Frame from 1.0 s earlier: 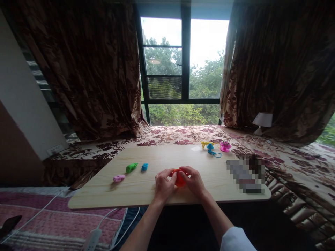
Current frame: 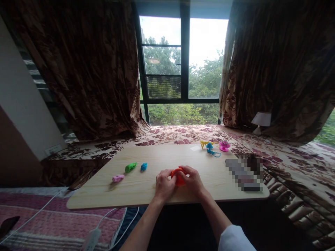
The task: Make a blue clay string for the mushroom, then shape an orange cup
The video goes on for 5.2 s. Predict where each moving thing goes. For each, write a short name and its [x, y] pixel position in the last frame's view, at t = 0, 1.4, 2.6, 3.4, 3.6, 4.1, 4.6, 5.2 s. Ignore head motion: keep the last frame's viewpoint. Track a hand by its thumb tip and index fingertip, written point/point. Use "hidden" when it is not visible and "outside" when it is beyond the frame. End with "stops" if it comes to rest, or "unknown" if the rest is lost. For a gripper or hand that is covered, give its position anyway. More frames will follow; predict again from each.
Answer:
right hand: [181, 172]/[178, 168] [181, 172]/[178, 168] [181, 174]/[178, 173] [182, 173]/[179, 173] [182, 173]/[179, 172] [181, 173]/[179, 172] [182, 173]/[179, 169] [181, 188]/[177, 185]

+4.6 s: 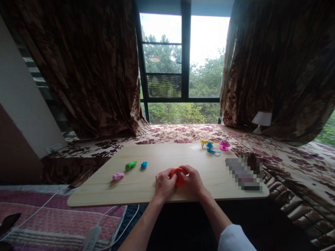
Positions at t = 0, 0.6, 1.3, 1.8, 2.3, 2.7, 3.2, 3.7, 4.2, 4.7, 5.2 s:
orange clay cup: [178, 176] [178, 177] [180, 181] [181, 170] [177, 176] [177, 174] [176, 171] [179, 174] stops
right hand: [181, 172]/[179, 168] [181, 187]/[176, 185] [187, 172]/[181, 167] [182, 176]/[180, 160] [178, 194]/[171, 186] [177, 191]/[170, 185] [182, 167]/[179, 164] [183, 170]/[180, 166] stops

